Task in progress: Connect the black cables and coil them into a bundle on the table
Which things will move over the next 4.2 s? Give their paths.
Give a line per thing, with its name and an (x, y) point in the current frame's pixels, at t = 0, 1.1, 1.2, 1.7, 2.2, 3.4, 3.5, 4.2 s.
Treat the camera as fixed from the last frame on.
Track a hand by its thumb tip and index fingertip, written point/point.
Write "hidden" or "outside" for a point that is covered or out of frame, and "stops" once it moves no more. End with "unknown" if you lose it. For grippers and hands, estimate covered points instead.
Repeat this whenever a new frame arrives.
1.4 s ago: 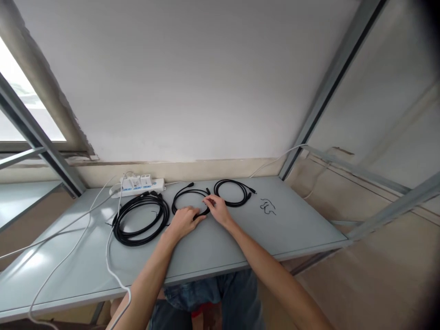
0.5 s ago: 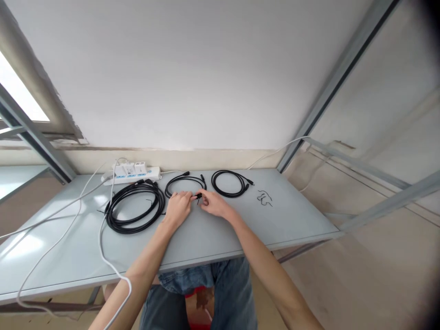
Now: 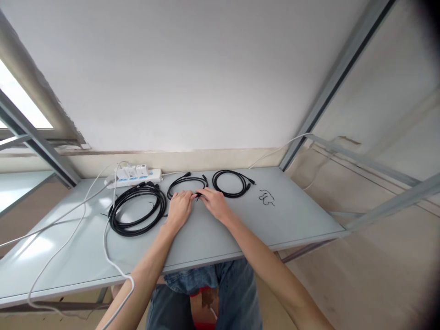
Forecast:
left hand: (195, 195)/(192, 201) (192, 199)/(194, 201) (192, 199)/(194, 201) (191, 199)/(194, 199) (195, 199)/(190, 206) (199, 199)/(196, 199) (199, 199)/(196, 200) (200, 203)/(197, 202)
right hand: (200, 197)/(194, 193) (200, 199)/(191, 195) (199, 200)/(191, 195) (199, 198)/(192, 196) (206, 197)/(201, 199) (199, 198)/(200, 195) (199, 199)/(199, 195) (201, 194)/(204, 196)

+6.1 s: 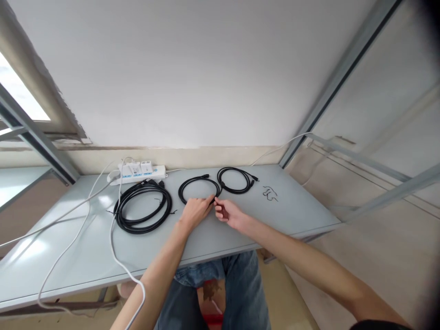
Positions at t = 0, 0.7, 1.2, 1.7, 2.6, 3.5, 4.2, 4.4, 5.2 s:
black twist tie: (214, 199) (209, 200) (209, 190) (208, 195) (208, 194) (207, 194) (212, 196) (212, 197) (224, 189)
left hand: (212, 202)/(212, 198) (212, 203)/(206, 204) (209, 196)/(205, 189) (210, 199)/(207, 194) (209, 198)/(204, 199) (210, 199)/(205, 199) (210, 199)/(206, 197) (209, 200)/(206, 198) (191, 179)/(185, 177)
right hand: (215, 197)/(217, 203) (212, 197)/(216, 200) (209, 190)/(213, 197) (208, 196)/(215, 199) (210, 195)/(216, 198) (215, 195)/(211, 196) (212, 196)/(215, 200) (210, 197)/(213, 199) (222, 181)/(226, 190)

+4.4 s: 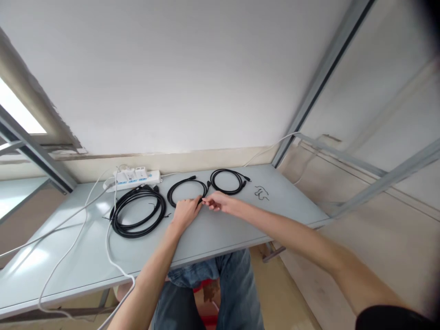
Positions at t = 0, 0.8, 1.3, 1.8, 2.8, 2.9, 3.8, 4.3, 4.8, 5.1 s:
small coiled black cable: (187, 193) (199, 194) (194, 193) (194, 190) (189, 188) (188, 189) (189, 185) (190, 185) (189, 185) (186, 184)
black twist tie: (202, 200) (214, 191) (177, 177) stops
black twist tie: hidden hidden hidden (264, 191) (223, 197) (207, 188) (200, 187) (200, 190) (197, 195) (195, 193)
left hand: (201, 203)/(199, 201) (182, 183)/(177, 182) (206, 204)/(200, 209) (204, 203)/(195, 209) (193, 202)/(197, 199) (195, 203)/(197, 199) (199, 198)/(197, 199) (201, 199)/(198, 201) (199, 199)/(196, 200) (194, 194)/(193, 198)
right hand: (201, 200)/(204, 202) (213, 184)/(216, 193) (229, 197)/(226, 195) (264, 193)/(266, 190) (222, 196)/(223, 199) (205, 187)/(207, 192) (200, 185)/(198, 188) (199, 186)/(199, 188) (197, 193)/(198, 198) (201, 198)/(193, 195)

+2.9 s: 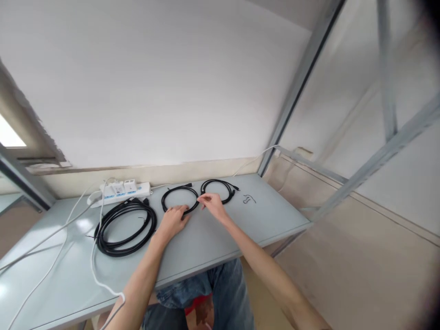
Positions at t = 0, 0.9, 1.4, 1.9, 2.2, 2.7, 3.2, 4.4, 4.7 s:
black twist tie: (199, 199) (192, 199) (191, 201) (188, 206) (187, 204) (185, 203) (185, 204) (183, 208) (183, 210)
left hand: (187, 214)/(188, 210) (191, 209)/(189, 210) (193, 211)/(190, 213) (190, 210)/(188, 211) (186, 205)/(185, 209) (185, 204)/(184, 206) (183, 208)/(183, 209) (177, 216)/(182, 212) (178, 217)/(183, 212)
right hand: (197, 198)/(198, 203) (191, 196)/(190, 200) (191, 197)/(191, 199) (189, 205)/(189, 209) (192, 209)/(185, 206) (186, 204)/(184, 204) (185, 207)/(184, 208) (189, 211)/(185, 209) (190, 215)/(185, 211)

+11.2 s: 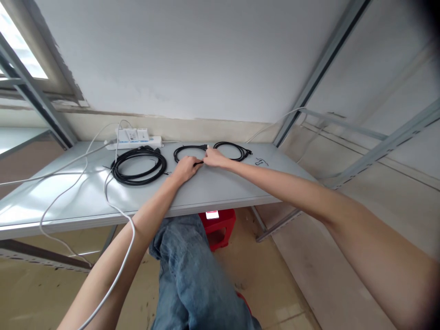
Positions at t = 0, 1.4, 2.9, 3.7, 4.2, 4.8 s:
right hand: (203, 162)/(203, 162) (204, 163)/(203, 165) (204, 164)/(203, 163) (208, 165)/(204, 163) (213, 160)/(209, 162) (208, 164)/(206, 167)

